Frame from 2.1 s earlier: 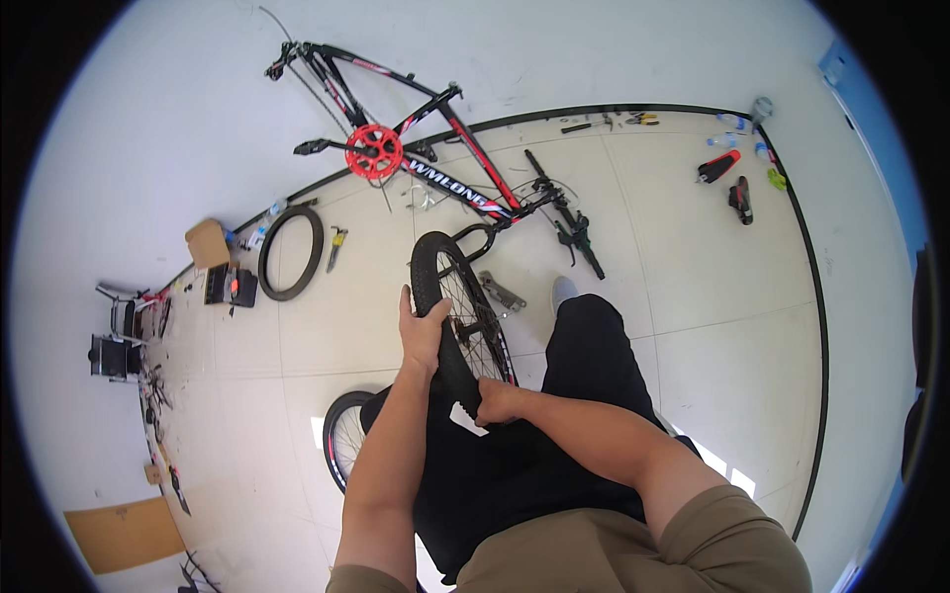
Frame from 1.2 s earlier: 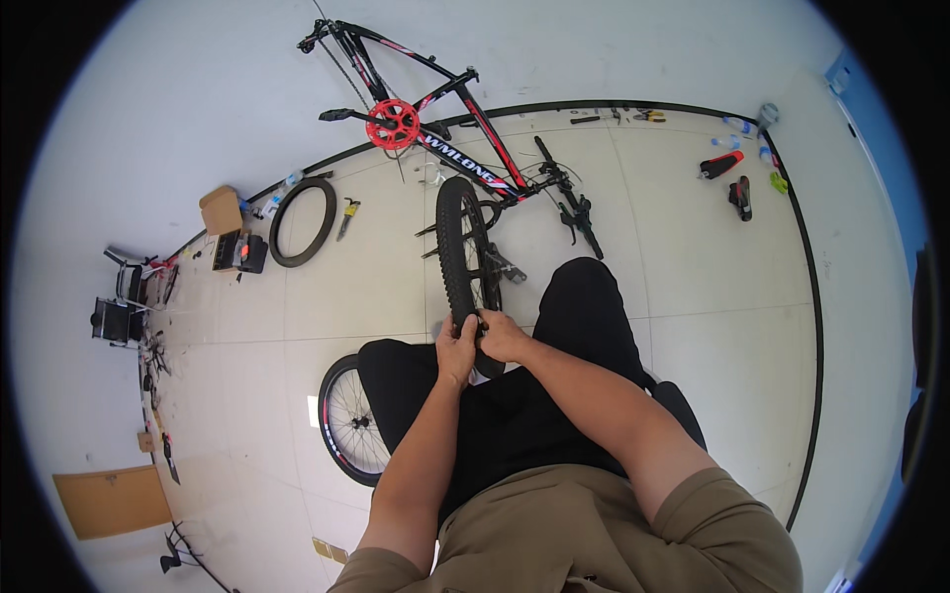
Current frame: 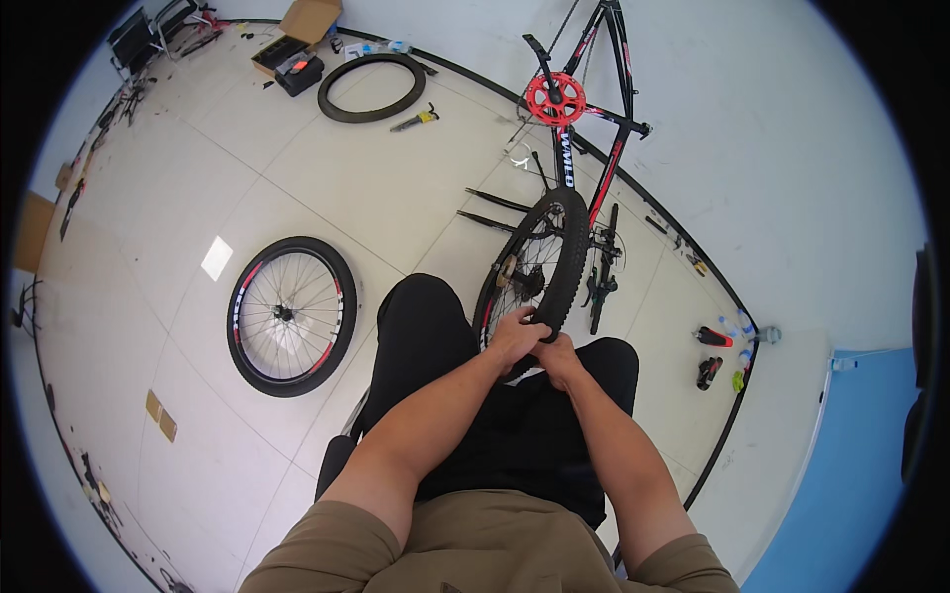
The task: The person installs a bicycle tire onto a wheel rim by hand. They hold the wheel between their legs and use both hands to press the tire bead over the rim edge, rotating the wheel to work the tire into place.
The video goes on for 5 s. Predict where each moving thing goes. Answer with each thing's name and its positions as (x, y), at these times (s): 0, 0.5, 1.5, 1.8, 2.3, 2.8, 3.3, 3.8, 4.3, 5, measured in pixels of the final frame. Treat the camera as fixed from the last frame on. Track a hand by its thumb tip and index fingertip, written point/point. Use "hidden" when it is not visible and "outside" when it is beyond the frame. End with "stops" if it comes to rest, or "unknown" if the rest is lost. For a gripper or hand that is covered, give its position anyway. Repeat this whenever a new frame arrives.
bicycle rear wheel with black knobby tire and sprockets: (530, 282) (525, 274) (518, 258) (516, 243) (489, 241) (497, 249) (510, 262) (495, 269) (490, 276) (473, 261)
left hand: (546, 329)/(535, 312) (532, 324)/(509, 294) (497, 267)/(481, 236) (478, 233)/(479, 201) (427, 242)/(427, 205) (424, 251)/(431, 216) (417, 251)/(432, 223) (409, 251)/(430, 227) (408, 248)/(418, 214) (455, 254)/(486, 238)
right hand: (523, 339)/(524, 335) (493, 341)/(490, 329) (467, 308)/(489, 282) (483, 312)/(486, 294) (562, 291)/(562, 283) (582, 292)/(590, 279) (573, 291)/(601, 267) (544, 299)/(570, 269) (533, 307)/(546, 293) (524, 306)/(542, 279)

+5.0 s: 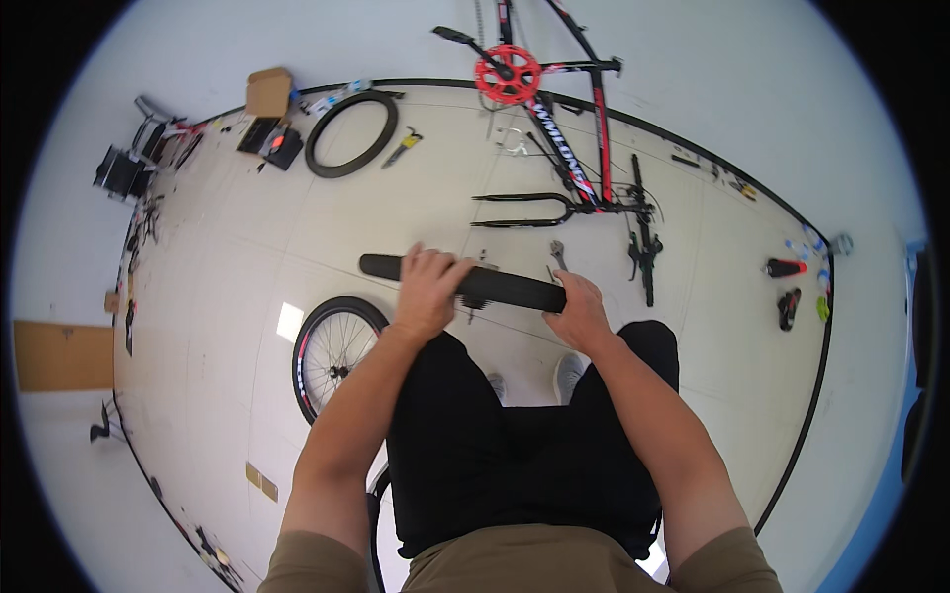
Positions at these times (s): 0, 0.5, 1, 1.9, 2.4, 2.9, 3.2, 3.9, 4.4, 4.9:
bicycle rear wheel with black knobby tire and sprockets: (472, 285) (499, 273) (489, 268) (496, 276) (500, 277) (503, 279) (503, 281) (490, 274) (513, 277) (520, 301)
left hand: (449, 285)/(470, 259) (483, 264)/(460, 246) (457, 234)/(472, 239) (592, 324)/(562, 309) (597, 333)/(570, 319) (598, 335)/(573, 322) (592, 330)/(568, 315) (582, 354)/(556, 326) (500, 285)/(456, 253) (505, 299)/(491, 265)
right hand: (547, 309)/(558, 275) (584, 311)/(596, 293) (564, 344)/(579, 317) (524, 297)/(545, 278) (538, 300)/(562, 289) (542, 301)/(566, 290) (535, 302)/(560, 291) (523, 277)/(538, 256) (587, 284)/(595, 259) (587, 303)/(585, 276)

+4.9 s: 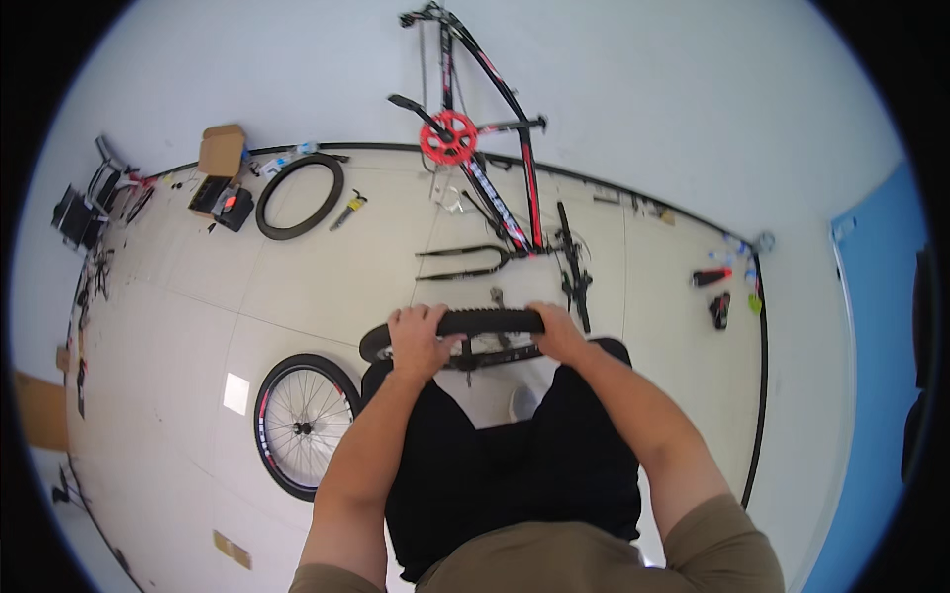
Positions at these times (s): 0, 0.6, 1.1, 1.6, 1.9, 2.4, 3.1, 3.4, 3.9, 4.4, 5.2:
bicycle rear wheel with black knobby tire and sprockets: (472, 338) (471, 341) (459, 343) (480, 329) (469, 327) (459, 317) (439, 324) (428, 321) (432, 321) (428, 318) (460, 327)
left hand: (460, 336)/(445, 307) (452, 338)/(440, 299) (448, 345)/(437, 317) (449, 338)/(434, 311) (446, 335)/(438, 307) (452, 314)/(432, 282) (421, 321)/(416, 292) (398, 320)/(390, 289) (395, 311)/(360, 275) (414, 315)/(400, 271) (437, 328)/(428, 303)
right hand: (531, 334)/(527, 310) (510, 338)/(513, 315) (527, 336)/(524, 326) (520, 329)/(514, 318) (483, 329)/(471, 312) (530, 303)/(529, 282) (518, 292)/(512, 258) (538, 317)/(527, 284) (524, 325)/(525, 309) (514, 321)/(509, 303) (482, 324)/(471, 294)

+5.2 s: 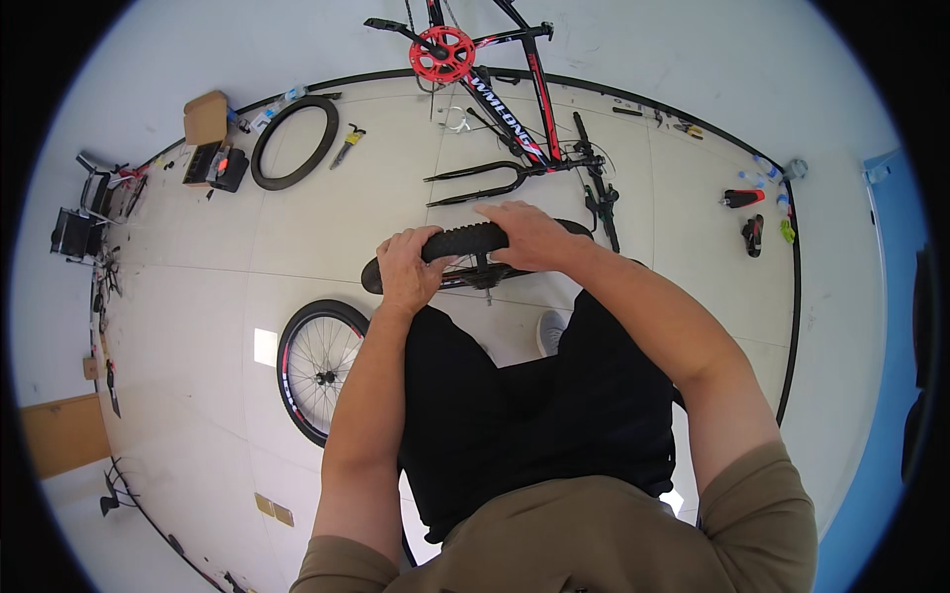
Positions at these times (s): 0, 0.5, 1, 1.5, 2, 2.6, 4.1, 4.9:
left hand: (452, 258)/(440, 232) (451, 254)/(434, 231) (447, 254)/(430, 231) (448, 254)/(431, 229) (480, 259)/(459, 223) (456, 249)/(433, 222) (467, 246)/(453, 230) (414, 241)/(404, 209)
right hand: (502, 250)/(487, 218) (513, 243)/(516, 222) (509, 241)/(513, 220) (509, 235)/(511, 214) (503, 261)/(506, 234) (540, 247)/(541, 217) (499, 236)/(503, 219) (495, 243)/(499, 220)

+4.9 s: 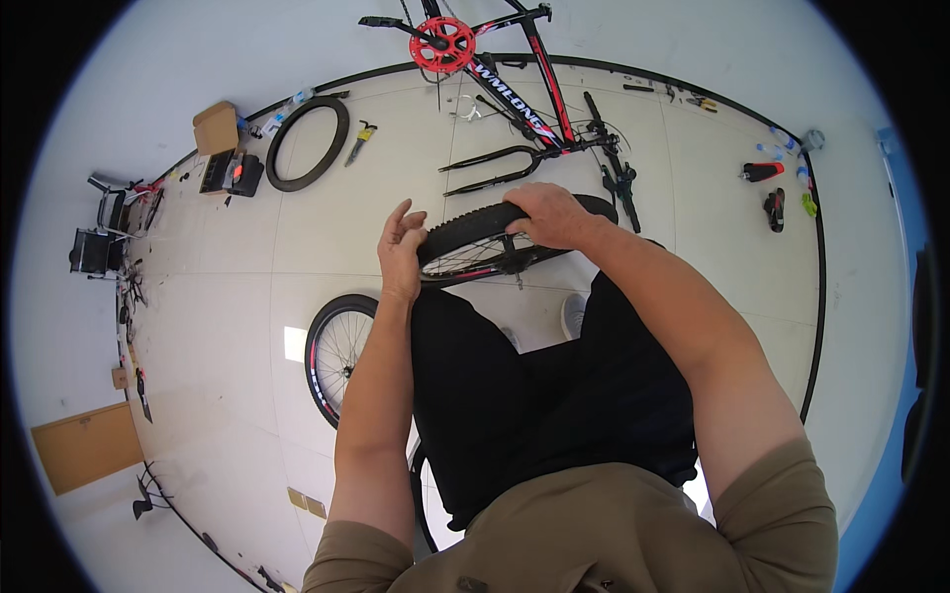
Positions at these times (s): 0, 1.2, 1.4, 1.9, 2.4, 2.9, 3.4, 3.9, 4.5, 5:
bicycle rear wheel with black knobby tire and sprockets: (502, 240) (495, 242) (496, 240) (492, 243) (493, 239) (494, 239) (488, 244) (483, 247) (483, 244) (488, 236)
left hand: (428, 231)/(416, 201) (478, 238)/(455, 209) (493, 237)/(471, 207) (484, 232)/(464, 215) (471, 232)/(462, 210) (464, 234)/(458, 212) (480, 240)/(471, 212) (470, 251)/(452, 223) (461, 238)/(436, 228) (454, 241)/(439, 209)
right hand: (509, 229)/(511, 205) (524, 232)/(529, 208) (519, 234)/(524, 211) (510, 232)/(519, 214) (508, 230)/(517, 209) (507, 232)/(518, 210) (495, 243)/(496, 210) (504, 245)/(512, 214) (497, 238)/(507, 218) (496, 233)/(505, 209)

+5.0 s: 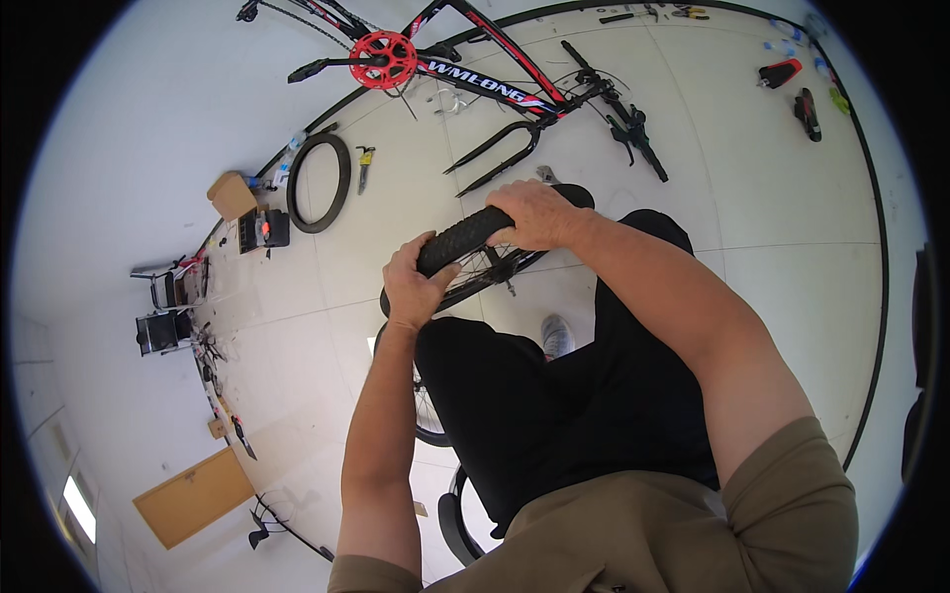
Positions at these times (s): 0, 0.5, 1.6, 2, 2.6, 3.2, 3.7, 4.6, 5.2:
bicycle rear wheel with black knobby tire and sprockets: (487, 248) (482, 247) (485, 243) (486, 242) (486, 241) (487, 243) (484, 247) (480, 273) (492, 263)
left hand: (455, 264)/(430, 236) (410, 241)/(412, 247) (436, 252)/(415, 235) (438, 254)/(424, 240) (441, 258)/(424, 237) (431, 262)/(414, 238) (441, 266)/(429, 250) (491, 269)/(466, 242) (495, 264)/(469, 235)
right hand: (492, 243)/(497, 214) (487, 236)/(482, 201) (486, 227)/(484, 194) (488, 224)/(488, 193) (489, 227)/(486, 197) (490, 230)/(486, 196) (501, 238)/(495, 204) (550, 240)/(529, 214) (522, 249)/(493, 228)

